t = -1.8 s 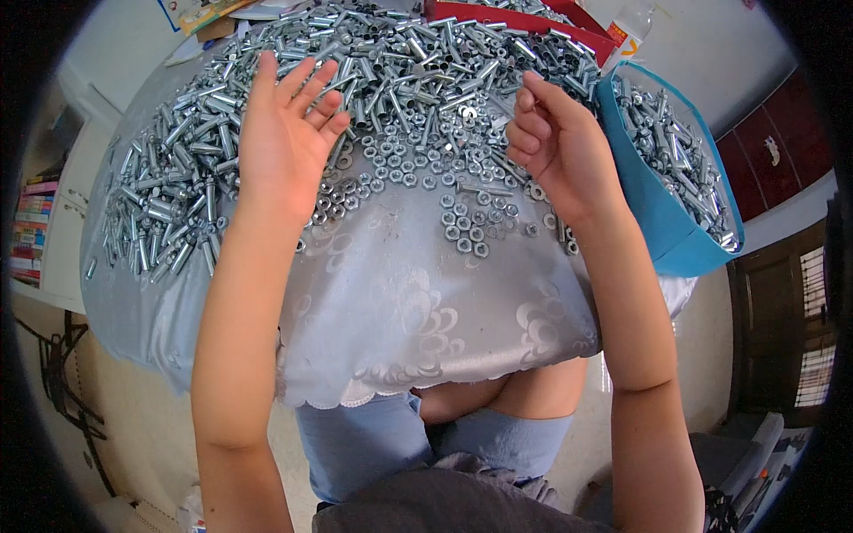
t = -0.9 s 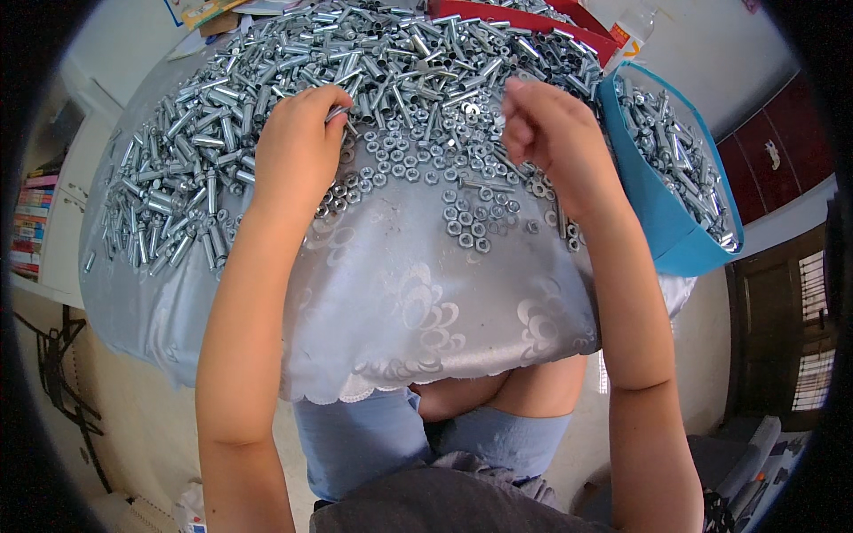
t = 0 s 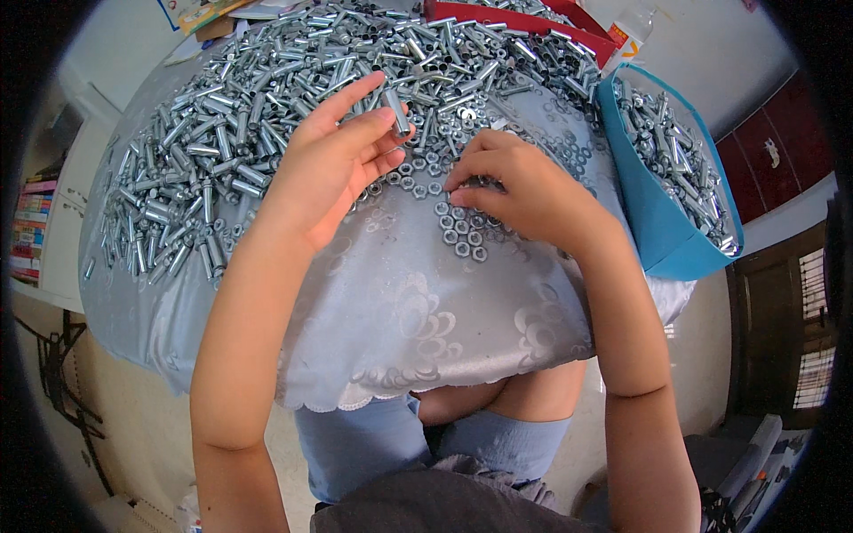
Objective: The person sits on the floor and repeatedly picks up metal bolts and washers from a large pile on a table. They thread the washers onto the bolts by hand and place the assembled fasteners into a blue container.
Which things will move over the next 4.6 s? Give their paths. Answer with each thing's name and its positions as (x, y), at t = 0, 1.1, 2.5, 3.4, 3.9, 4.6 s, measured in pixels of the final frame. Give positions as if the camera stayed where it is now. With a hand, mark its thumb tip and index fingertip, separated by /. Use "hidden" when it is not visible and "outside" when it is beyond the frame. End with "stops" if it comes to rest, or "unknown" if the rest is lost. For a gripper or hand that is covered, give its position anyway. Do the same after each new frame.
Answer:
silver metal anchor sleeve: (397, 113) (452, 150) (395, 116) (418, 137) (419, 137) hidden
silver threaded bolt: (480, 184) (474, 122) (419, 115) (437, 137) (434, 138) hidden
flat silver washer: hidden hidden (446, 154) (456, 138) (441, 136) hidden
left hand: (389, 110)/(391, 88) (446, 165)/(436, 138) (381, 85)/(386, 148) (407, 104)/(401, 158) (416, 96)/(402, 167) (438, 127)/(432, 159)
right hand: (465, 199)/(463, 183) (501, 100)/(499, 85) (459, 172)/(463, 168) (464, 138)/(460, 126) (445, 159)/(453, 144) (466, 142)/(471, 127)

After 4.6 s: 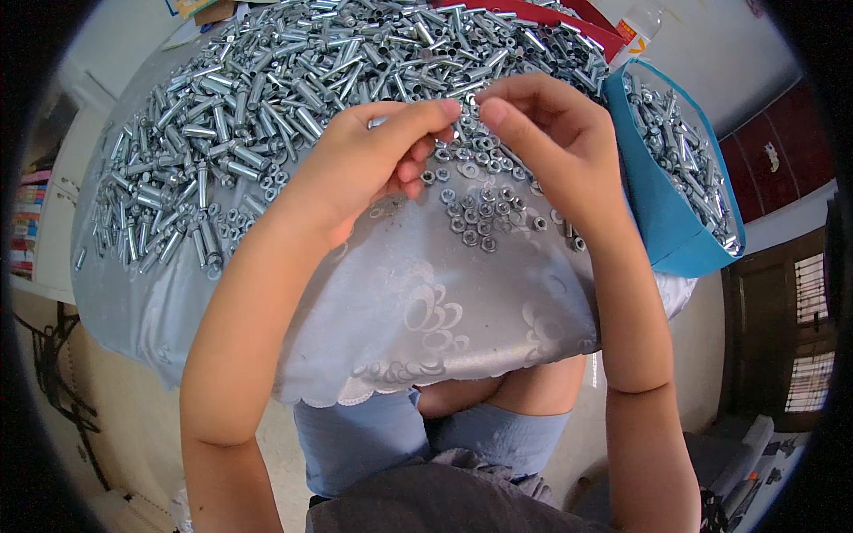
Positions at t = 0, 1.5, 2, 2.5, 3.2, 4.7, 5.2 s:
silver hex nut: hidden hidden hidden hidden (462, 155) (465, 125) (468, 114)
left hand: (452, 110)/(443, 144) (455, 108)/(448, 145) (457, 104)/(446, 141) (466, 114)/(450, 150) (425, 88)/(428, 118) (449, 104)/(440, 136) (433, 82)/(429, 150)
right hand: (481, 127)/(485, 112) (478, 129)/(468, 129) (477, 125)/(472, 119) (469, 144)/(476, 120) (480, 164)/(475, 144) (471, 130)/(466, 106) (479, 129)/(472, 98)

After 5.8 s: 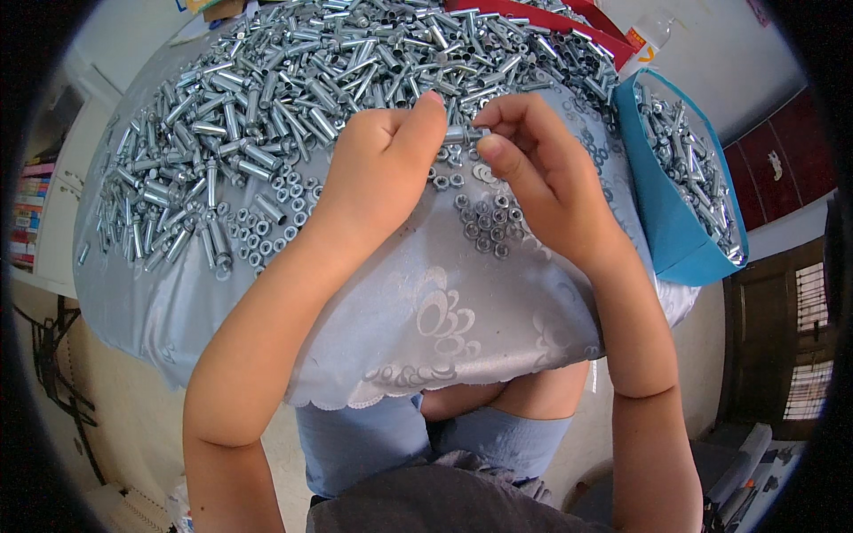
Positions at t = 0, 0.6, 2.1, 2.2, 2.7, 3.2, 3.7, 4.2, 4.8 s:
silver metal anchor sleeve: (453, 135) (453, 138) (450, 138) (451, 138) (455, 138) (455, 135) (457, 139) (456, 143) (451, 272)
silver threaded bolt: (468, 135) (473, 138) (470, 139) (471, 138) (474, 140) (471, 135) (472, 141) (468, 143) (469, 292)
flat silver washer: (467, 135) (467, 138) (465, 138) (466, 138) (469, 139) (472, 135) (473, 141) (470, 143) (460, 283)
silver hex nut: (482, 135) (482, 139) (486, 139) (489, 139) (488, 140) (483, 136) (482, 142) (478, 143) (466, 289)
left hand: (439, 97)/(414, 170) (437, 99)/(419, 169) (442, 99)/(426, 168) (442, 99)/(425, 169) (447, 103)/(431, 171) (445, 101)/(426, 168) (446, 103)/(430, 169) (449, 106)/(430, 175) (494, 209)/(440, 241)
right hand: (481, 148)/(482, 127) (485, 146)/(482, 133) (486, 166)/(488, 135) (489, 155)/(490, 132) (486, 150)/(489, 135) (485, 164)/(490, 127) (484, 169)/(490, 134) (478, 162)/(488, 143) (570, 72)/(563, 120)

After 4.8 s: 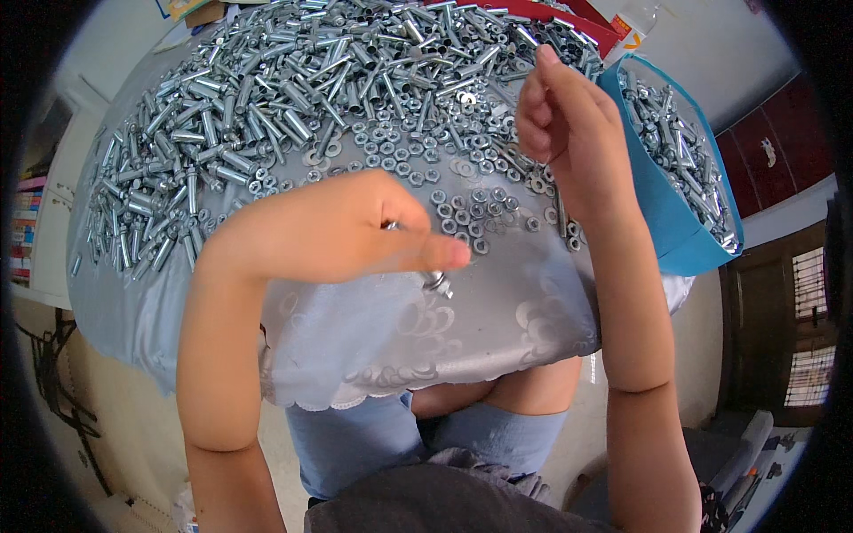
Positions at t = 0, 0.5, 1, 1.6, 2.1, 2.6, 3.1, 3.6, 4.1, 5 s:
silver threaded bolt: hidden hidden hidden hidden hidden hidden (424, 85) (439, 99) (438, 108) (440, 113)
silver metal anchor sleeve: hidden hidden hidden hidden hidden hidden (482, 73) (496, 91) (494, 107) (459, 111)
left hand: (466, 204)/(413, 239) (368, 75)/(360, 67) (434, 149)/(436, 122) (417, 149)/(414, 126) (429, 164)/(414, 137) (408, 114)/(405, 111) (396, 81)/(407, 82) (405, 82)/(423, 95) (407, 85)/(425, 98) (443, 88)/(454, 137)
right hand: (544, 56)/(538, 107) (556, 52)/(554, 95) (555, 53)/(555, 88) (538, 112)/(544, 105) (556, 74)/(554, 70) (523, 87)/(517, 74) (488, 80)/(473, 61) (502, 94)/(497, 78) (504, 109)/(494, 92) (487, 103)/(465, 102)

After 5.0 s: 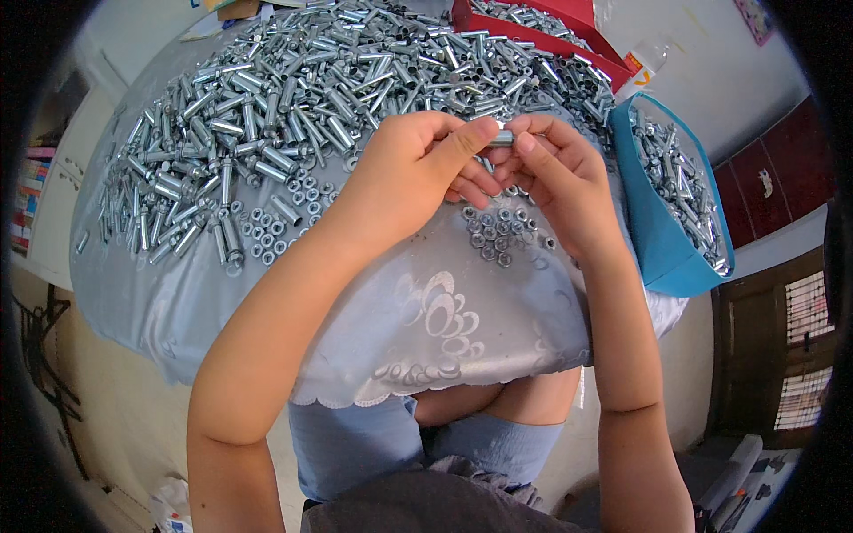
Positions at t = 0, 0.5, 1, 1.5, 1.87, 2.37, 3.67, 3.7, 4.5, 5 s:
silver threaded bolt: (485, 139) (508, 127) (487, 114) (498, 134) (501, 143) (503, 148) (492, 124) (492, 125) (492, 125) (507, 151)
silver metal anchor sleeve: (500, 139) (489, 128) (465, 116) (474, 133) (483, 140) (490, 146) (473, 125) (474, 126) (475, 125) (489, 151)
flat silver washer: hidden hidden (480, 178) (514, 135) (512, 142) (505, 146) (483, 124) (484, 125) (484, 125) (500, 152)
small split lock washer: hidden hidden hidden hidden hidden hidden hidden hidden (511, 217) (515, 149)
left hand: (493, 118)/(491, 160) (484, 104)/(475, 161) (458, 92)/(452, 158) (469, 108)/(451, 171) (478, 116)/(459, 182) (489, 121)/(465, 186) (470, 103)/(447, 171) (469, 103)/(447, 170) (472, 106)/(452, 171) (489, 124)/(463, 183)
right hand: (525, 134)/(504, 131) (522, 145)/(514, 129) (504, 195)/(490, 177) (521, 137)/(511, 131) (526, 132)/(509, 128) (512, 143)/(505, 144) (528, 240)/(523, 228) (527, 234)/(522, 223) (522, 214)/(523, 200) (527, 150)/(513, 149)

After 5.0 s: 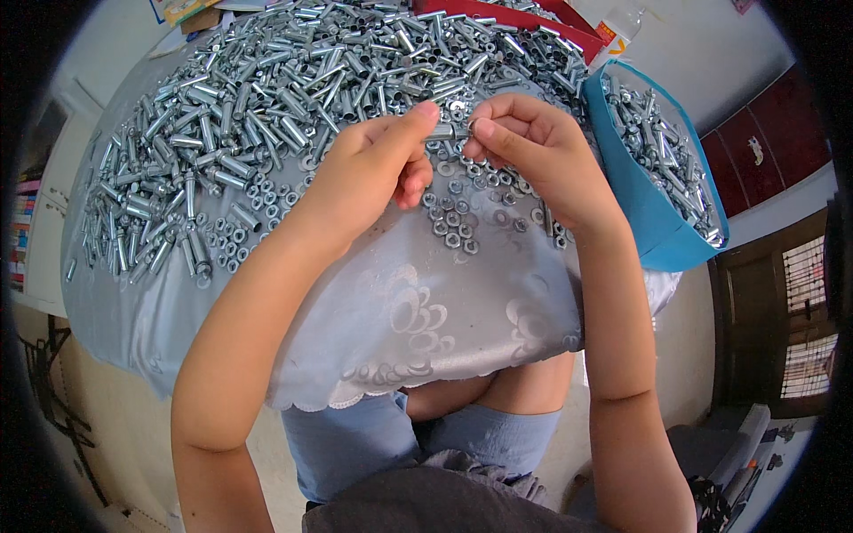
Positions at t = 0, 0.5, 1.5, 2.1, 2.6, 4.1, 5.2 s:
silver threaded bolt: (461, 131) (462, 129) (445, 114) (451, 119) (457, 124) (464, 119) (465, 132)
silver metal anchor sleeve: (441, 132) (441, 130) (424, 115) (427, 120) (437, 125) (438, 123) (447, 132)
flat silver washer: (453, 132) (452, 130) (436, 114) (442, 120) (452, 124) (455, 122) (460, 132)
small split lock washer: (472, 128) (472, 128) (440, 114) (446, 120) (455, 124) (459, 120) hidden
silver hex nut: hidden hidden (445, 169) (470, 124) (469, 123) (472, 120) (469, 131)
left hand: (437, 103)/(416, 169) (436, 100)/(415, 173) (419, 89)/(399, 160) (421, 94)/(404, 161) (432, 97)/(411, 168) (422, 87)/(392, 162) (433, 101)/(410, 177)
right hand: (484, 127)/(471, 128) (481, 128)/(470, 126) (470, 176)/(462, 159) (474, 137)/(479, 123) (480, 119)/(468, 117) (484, 121)/(472, 106) (472, 136)/(467, 123)

